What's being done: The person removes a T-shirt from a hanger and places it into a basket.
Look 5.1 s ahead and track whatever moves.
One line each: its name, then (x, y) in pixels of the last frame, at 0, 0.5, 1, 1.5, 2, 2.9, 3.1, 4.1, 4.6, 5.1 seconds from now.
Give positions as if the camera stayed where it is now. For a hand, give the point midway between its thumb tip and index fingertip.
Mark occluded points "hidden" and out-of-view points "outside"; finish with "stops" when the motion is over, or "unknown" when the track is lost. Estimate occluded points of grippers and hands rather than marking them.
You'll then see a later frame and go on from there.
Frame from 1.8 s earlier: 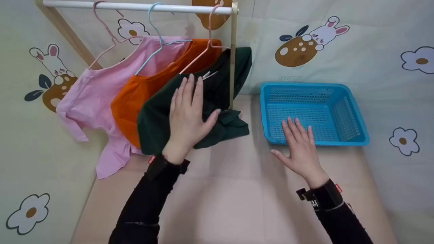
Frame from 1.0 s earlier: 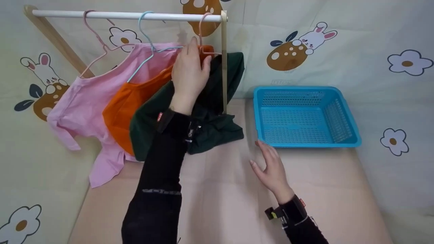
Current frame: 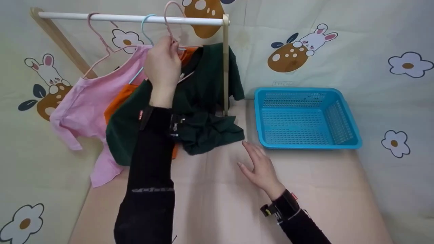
dark green T-shirt: (190, 102) (179, 108) (178, 123) (186, 136) (194, 135) (208, 153) (208, 157) (214, 165) stops
pink hanger: (176, 61) (158, 68) (149, 103) (160, 135) (180, 144) (187, 143) (191, 143) (214, 132) (205, 123) (181, 112)
left hand: (174, 45) (156, 56) (142, 92) (154, 128) (178, 140) (178, 133) (186, 132) (206, 122) (190, 113) (158, 104)
right hand: (239, 154) (243, 142) (246, 140) (248, 142) (246, 138) (285, 149) (280, 153) (264, 167) (261, 172) (261, 179)

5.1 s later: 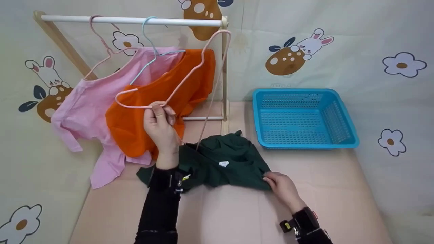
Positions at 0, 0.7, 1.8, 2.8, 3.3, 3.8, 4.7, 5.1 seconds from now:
dark green T-shirt: (216, 166) (215, 164) (230, 170) stops
pink hanger: (182, 112) (199, 98) (159, 107) (174, 67) (191, 66) (204, 66) stops
left hand: (159, 105) (183, 86) (145, 96) (173, 54) (192, 43) (200, 61) (199, 88) (204, 111)
right hand: (260, 180) (244, 191) (301, 161) (269, 158) (251, 165) (236, 168) (231, 173) (232, 173)

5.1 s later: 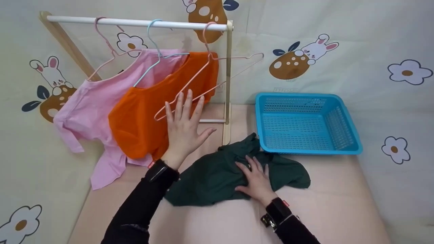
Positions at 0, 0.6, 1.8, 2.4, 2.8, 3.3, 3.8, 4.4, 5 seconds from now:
dark green T-shirt: (231, 174) (232, 174) (270, 136) (321, 116) (307, 124) stops
left hand: (207, 115) (196, 146) (177, 159) (171, 159) (165, 157) (150, 141) (150, 115) (158, 75) (159, 60)
right hand: (233, 177) (242, 176) (300, 117) (347, 103) (327, 117) (311, 140) (303, 156) (296, 166) (283, 172)

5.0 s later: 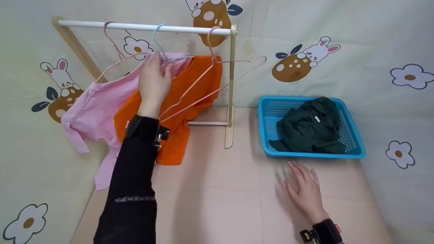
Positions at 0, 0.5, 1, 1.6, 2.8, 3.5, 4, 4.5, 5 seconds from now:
orange T-shirt: (171, 108) (174, 105) (169, 112) (175, 132) (191, 145) (206, 162) stops
light blue hanger: (165, 67) (163, 63) (157, 78) (157, 114) (184, 147) (205, 159) (206, 159) (191, 154) (203, 158)
left hand: (164, 62) (157, 62) (153, 77) (152, 114) (183, 148) (207, 157) (204, 155) (187, 153) (197, 155)
right hand: (285, 174) (283, 177) (281, 178) (281, 179) (260, 157) (256, 163) (268, 163) (283, 163) (275, 167)

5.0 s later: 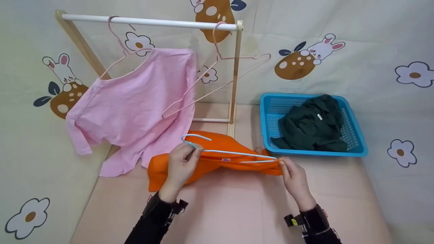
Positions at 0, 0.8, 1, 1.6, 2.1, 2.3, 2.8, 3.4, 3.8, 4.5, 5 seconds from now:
orange T-shirt: (210, 159) (217, 170) (219, 172) (215, 167) stops
light blue hanger: (205, 155) (221, 160) (223, 160) (233, 153) (254, 153) (263, 152) (279, 145) (259, 155) (254, 157) (240, 149) (187, 121)
left hand: (199, 152) (221, 154) (223, 153) (203, 146) (204, 149) (200, 148) (203, 146) (205, 147) (206, 156) (189, 154) (147, 146)
right hand: (277, 164) (266, 167) (268, 167) (278, 166) (298, 165) (309, 166) (322, 166) (304, 169) (299, 166) (296, 158) (298, 157)

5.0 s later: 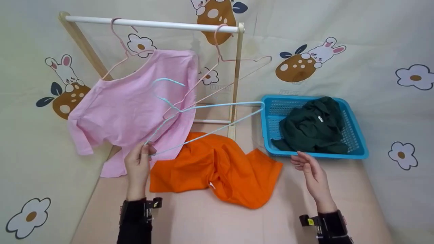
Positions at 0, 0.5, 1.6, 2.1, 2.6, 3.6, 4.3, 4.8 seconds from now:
light blue hanger: (188, 122) (147, 111) (165, 71) (189, 69) (193, 70) stops
left hand: (148, 147) (119, 145) (125, 109) (145, 101) (147, 101) (162, 134) (169, 145) (185, 152)
right hand: (299, 160) (291, 162) (273, 163) (261, 165) (236, 171) (206, 177) (209, 180) (223, 176)

